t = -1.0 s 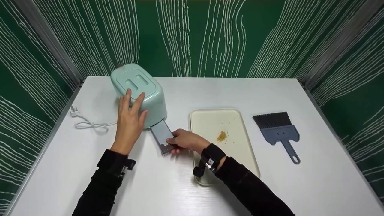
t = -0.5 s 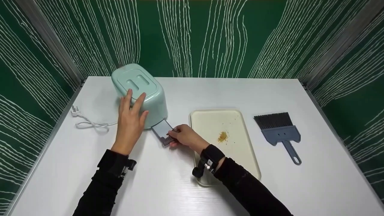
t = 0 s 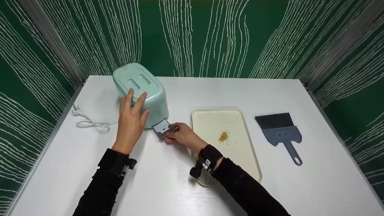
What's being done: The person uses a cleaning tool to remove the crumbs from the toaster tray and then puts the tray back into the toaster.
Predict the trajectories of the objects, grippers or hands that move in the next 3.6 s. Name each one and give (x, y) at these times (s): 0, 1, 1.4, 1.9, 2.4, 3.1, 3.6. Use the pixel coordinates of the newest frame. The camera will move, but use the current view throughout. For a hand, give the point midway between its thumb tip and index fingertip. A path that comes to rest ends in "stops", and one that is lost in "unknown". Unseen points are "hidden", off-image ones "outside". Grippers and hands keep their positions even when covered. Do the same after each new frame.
right hand: (175, 131) (173, 129) (171, 128) (170, 127) (170, 126) stops

